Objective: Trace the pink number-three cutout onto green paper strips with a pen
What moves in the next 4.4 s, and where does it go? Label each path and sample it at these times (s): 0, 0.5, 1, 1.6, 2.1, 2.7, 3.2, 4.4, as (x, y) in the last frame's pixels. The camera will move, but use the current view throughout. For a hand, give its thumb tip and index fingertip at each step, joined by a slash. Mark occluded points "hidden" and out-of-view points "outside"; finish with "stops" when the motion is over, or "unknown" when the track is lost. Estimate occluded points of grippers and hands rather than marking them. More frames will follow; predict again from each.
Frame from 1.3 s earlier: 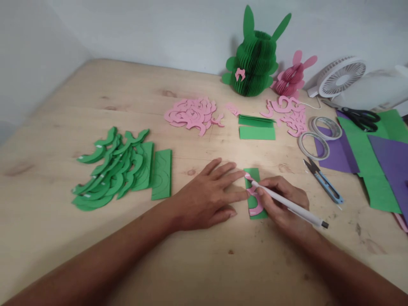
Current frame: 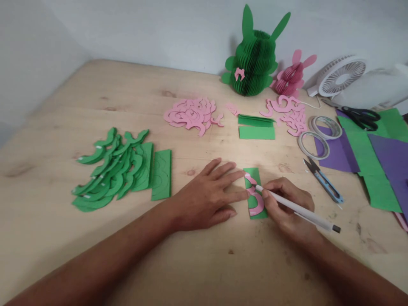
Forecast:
white pen with black end: (296, 207) (288, 203) (294, 207) (288, 206) (295, 210) (286, 206) (292, 209) (293, 201)
right hand: (263, 191)/(265, 195) (258, 189)/(258, 188) (262, 191)/(264, 196) (259, 191)/(258, 189) (263, 192)/(265, 197) (257, 191)/(257, 189) (262, 192)/(263, 195) (260, 192)/(262, 197)

